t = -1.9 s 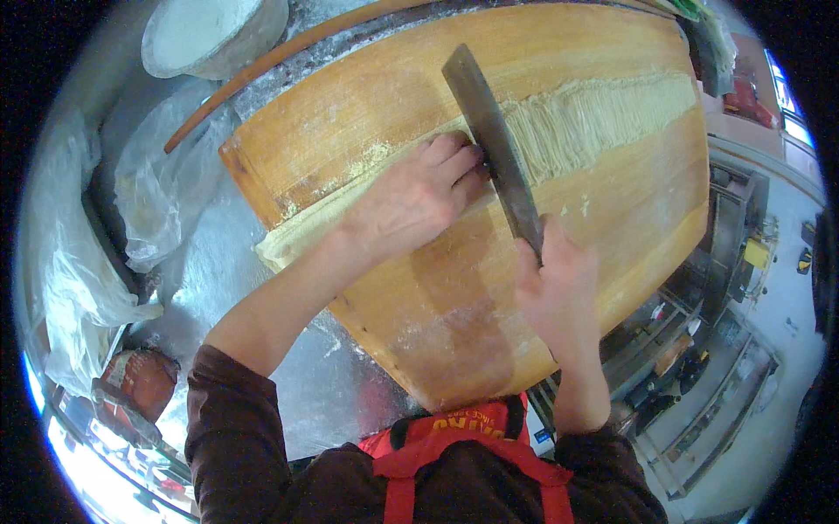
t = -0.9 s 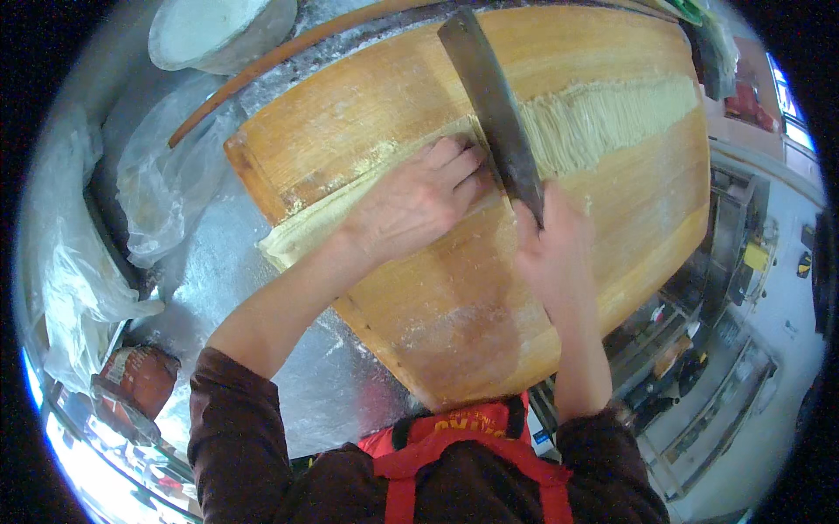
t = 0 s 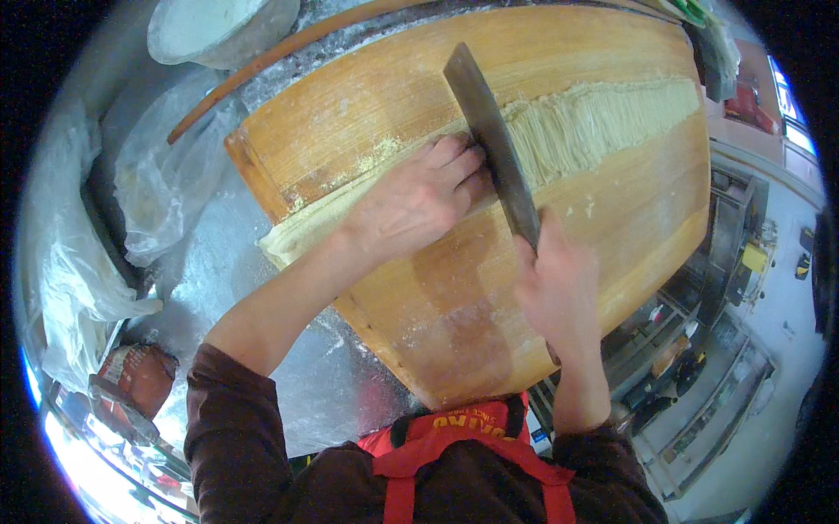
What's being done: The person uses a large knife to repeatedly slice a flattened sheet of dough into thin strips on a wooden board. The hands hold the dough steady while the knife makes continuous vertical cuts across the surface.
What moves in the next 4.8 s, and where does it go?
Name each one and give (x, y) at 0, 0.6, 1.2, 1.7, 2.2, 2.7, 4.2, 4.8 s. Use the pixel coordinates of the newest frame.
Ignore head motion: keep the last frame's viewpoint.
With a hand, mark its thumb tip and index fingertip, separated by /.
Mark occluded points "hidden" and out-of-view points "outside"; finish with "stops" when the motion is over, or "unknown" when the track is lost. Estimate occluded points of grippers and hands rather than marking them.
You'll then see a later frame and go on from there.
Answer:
large steel cleaver knife: (498, 152) (499, 157) (488, 147) (495, 169) (490, 153) (490, 130) (480, 163) (459, 127)
left hand: (460, 200)/(478, 174) (456, 202)/(478, 174) (455, 202)/(471, 178) (451, 204)/(471, 175) (447, 204)/(467, 176) (447, 204)/(465, 175) (442, 210)/(461, 183) (436, 206)/(455, 180)
right hand: (521, 242)/(531, 226) (516, 247)/(530, 236) (511, 241)/(525, 230) (515, 257)/(528, 248) (510, 252)/(524, 242) (509, 226)/(524, 215) (503, 254)/(516, 235) (483, 214)/(496, 191)

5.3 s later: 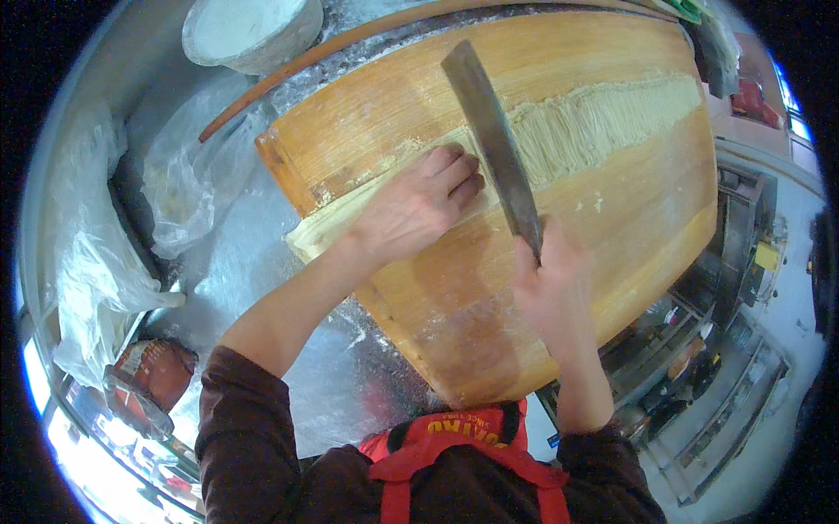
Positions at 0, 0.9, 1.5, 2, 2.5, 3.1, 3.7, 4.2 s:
large steel cleaver knife: (498, 151) (494, 145) (479, 135) (472, 142) (478, 160) (474, 160) (460, 141) (460, 146)
left hand: (456, 207)/(470, 181) (451, 211)/(467, 182) (449, 214)/(466, 186) (450, 210)/(466, 185) (448, 211)/(466, 184) (443, 215)/(458, 189) (442, 214)/(458, 191) (438, 222)/(454, 191)
right hand: (517, 245)/(529, 232) (513, 230)/(529, 220) (506, 220)/(517, 207) (502, 227)/(514, 214) (504, 255)/(516, 240) (499, 250)/(511, 235) (491, 224)/(502, 211) (493, 243)/(505, 228)

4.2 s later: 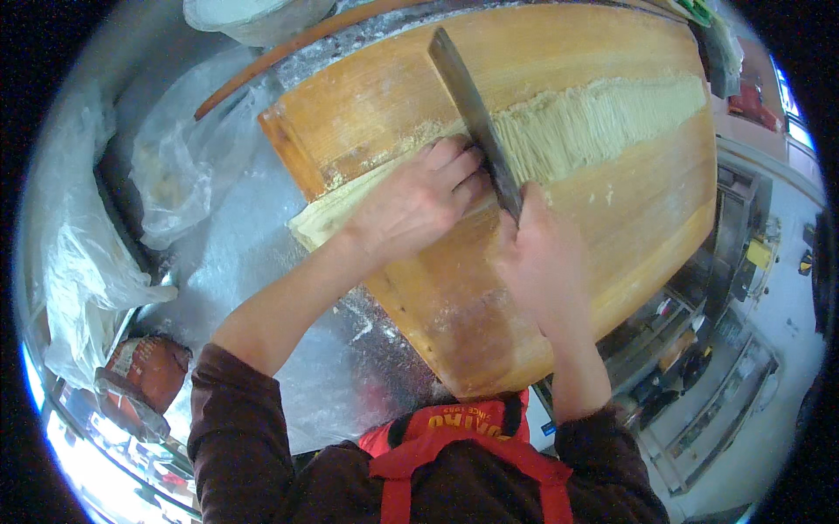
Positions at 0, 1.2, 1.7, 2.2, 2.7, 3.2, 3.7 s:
large steel cleaver knife: (481, 131) (480, 120) (472, 126) (468, 129) (471, 144) (480, 161) (480, 167)
left hand: (456, 209)/(473, 178) (455, 210)/(475, 181) (451, 210)/(472, 180) (450, 210)/(469, 181) (445, 213)/(464, 185) stops
right hand: (512, 232)/(526, 217) (503, 204)/(517, 197) (499, 214)/(511, 199) (502, 222)/(514, 208) (498, 240)/(514, 227) (506, 251)/(519, 241) (505, 261)/(517, 248)

